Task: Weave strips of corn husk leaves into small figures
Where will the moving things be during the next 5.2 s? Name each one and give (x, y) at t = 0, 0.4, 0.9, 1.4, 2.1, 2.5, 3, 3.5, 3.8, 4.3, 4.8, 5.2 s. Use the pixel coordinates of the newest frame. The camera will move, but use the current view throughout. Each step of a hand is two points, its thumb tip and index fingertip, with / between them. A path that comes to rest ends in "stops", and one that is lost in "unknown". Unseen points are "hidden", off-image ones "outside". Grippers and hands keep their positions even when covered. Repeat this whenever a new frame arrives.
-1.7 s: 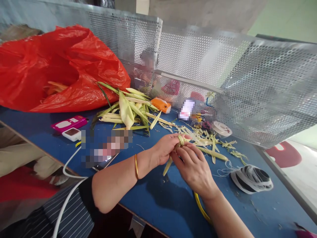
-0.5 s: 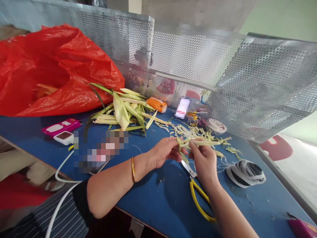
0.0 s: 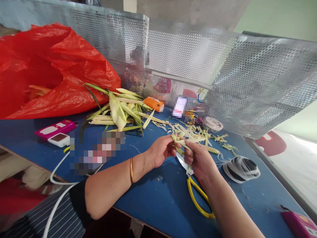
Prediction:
woven corn husk figure: (177, 141) (176, 140) (183, 147) (183, 151) (181, 143) (177, 139) (178, 140) (179, 139) (181, 141) (184, 149) (192, 163) (190, 159)
left hand: (178, 135)/(183, 141) (175, 132)/(181, 139) (186, 145)/(182, 155) (189, 149)/(183, 156) (186, 147)/(180, 152) (183, 139)/(179, 144) (185, 143)/(176, 140) (188, 142)/(178, 141) (187, 145)/(179, 143) (187, 153)/(185, 151) (194, 167)/(192, 167) (196, 165)/(189, 166)
right hand: (184, 140)/(186, 147) (182, 140)/(184, 144) (189, 141)/(187, 144) (185, 141)/(192, 154) (184, 141)/(187, 147) (192, 147)/(185, 143) (206, 134)/(198, 137) (189, 144)/(192, 156) (187, 145)/(189, 156) (186, 142)/(185, 146) (195, 135)/(197, 144) (207, 132)/(208, 137)

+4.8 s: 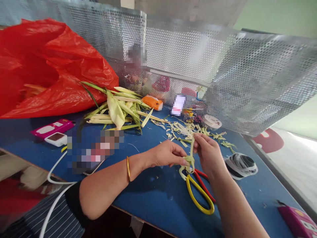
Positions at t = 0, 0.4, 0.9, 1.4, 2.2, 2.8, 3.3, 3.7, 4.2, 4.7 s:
woven corn husk figure: (190, 161) (188, 157) (185, 154) (188, 159) (178, 147) (179, 144) (170, 133) (171, 135) (170, 136) (171, 132)
left hand: (192, 164)/(190, 164) (194, 162)/(187, 163) (190, 157)/(183, 162) (194, 163)/(192, 169) (188, 150)/(180, 154) (187, 146)/(182, 151) (180, 137)/(177, 137) (180, 138)/(178, 140) (179, 133)/(177, 137) (178, 133)/(177, 135)
right hand: (193, 133)/(195, 142) (205, 129)/(206, 134) (196, 131)/(197, 135) (193, 132)/(193, 136) (181, 137)/(180, 137) (192, 133)/(191, 134) (171, 144)/(172, 149) (169, 144)/(172, 155) (169, 146)/(174, 156) (168, 147)/(171, 157)

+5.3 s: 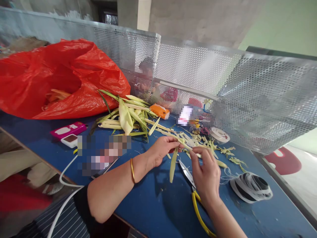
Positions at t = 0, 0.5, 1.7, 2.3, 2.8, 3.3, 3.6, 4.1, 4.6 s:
woven corn husk figure: (179, 143) (181, 148) (185, 156) (189, 157) (189, 164) (190, 169) (184, 157) (181, 148) (182, 152)
left hand: (184, 144)/(183, 146) (191, 151)/(183, 153) (191, 159)/(186, 164) (194, 159)/(193, 170) (198, 163)/(195, 176) (196, 171)/(197, 186) (189, 153)/(193, 163) (182, 141)/(187, 149) (185, 145)/(187, 155)
right hand: (189, 152)/(188, 154) (187, 154)/(186, 163) (188, 151)/(191, 160) (202, 145)/(201, 149) (189, 154)/(189, 159) (187, 151)/(188, 158) (196, 147)/(195, 147) (185, 153)/(184, 156) (183, 155)/(186, 159)

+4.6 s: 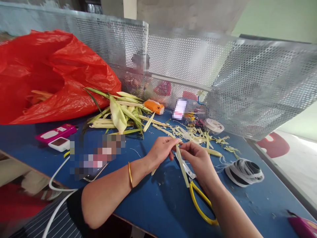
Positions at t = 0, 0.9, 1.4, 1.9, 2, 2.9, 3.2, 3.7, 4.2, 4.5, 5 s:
woven corn husk figure: (177, 145) (181, 150) (180, 145) (176, 142) (176, 142) (176, 140) (176, 143) (177, 143) (185, 158) (185, 160) (185, 156)
left hand: (180, 139)/(183, 148) (187, 148)/(188, 158) (181, 142)/(184, 149) (185, 142)/(186, 143) (184, 142)/(186, 143) (181, 140)/(182, 141) (186, 145)/(181, 146) (187, 148)/(179, 152) (192, 160)/(188, 169) (189, 164)/(190, 174) (194, 155)/(191, 165)
right hand: (178, 149)/(181, 152) (185, 144)/(188, 153) (188, 141)/(187, 146) (175, 148)/(172, 151) (175, 147)/(172, 149) (187, 144)/(186, 148) (180, 147)/(181, 156) (189, 147)/(188, 152) (181, 147)/(184, 154) (181, 146)/(186, 153) (189, 139)/(184, 144)

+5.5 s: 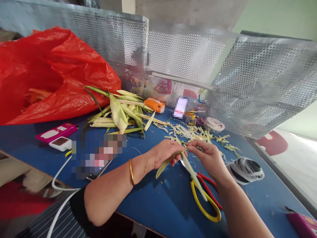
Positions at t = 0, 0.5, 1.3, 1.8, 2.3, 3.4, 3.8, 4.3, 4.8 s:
woven corn husk figure: (182, 149) (179, 136) (180, 139) (179, 138) (179, 139) (184, 143) (182, 143) (185, 151) (184, 154)
left hand: (188, 148)/(187, 156) (184, 135)/(186, 137) (187, 140)/(186, 140) (182, 138)/(182, 140) (182, 139)/(181, 139) (189, 147)/(188, 147) (189, 146)/(188, 151) (190, 154)/(189, 158) (188, 162)/(187, 168)
right hand: (187, 146)/(188, 150) (221, 138)/(216, 139) (179, 148)/(180, 158) (185, 144)/(184, 152) (184, 146)/(185, 155) (186, 144)/(184, 150) (187, 143)/(184, 144) (195, 139)/(196, 147) (182, 146)/(183, 152)

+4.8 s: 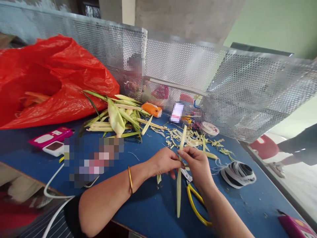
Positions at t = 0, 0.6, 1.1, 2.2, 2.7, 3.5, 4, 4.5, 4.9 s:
woven corn husk figure: (180, 159) (174, 142) (176, 145) (177, 147) (175, 143) (176, 147) (174, 145) (177, 145) (177, 146)
left hand: (184, 166)/(183, 173) (180, 142)/(180, 142) (182, 148)/(181, 145) (180, 145)/(179, 148) (177, 138)/(179, 146) (182, 145)/(179, 148) (180, 143)/(178, 146) (180, 141)/(181, 150) (181, 143)/(182, 150)
right hand: (178, 151)/(180, 157) (193, 148)/(189, 150) (173, 154)/(174, 162) (186, 147)/(187, 149) (174, 150)/(170, 156) (183, 146)/(181, 150) (187, 146)/(187, 150) (174, 150)/(172, 153) (191, 144)/(190, 153)

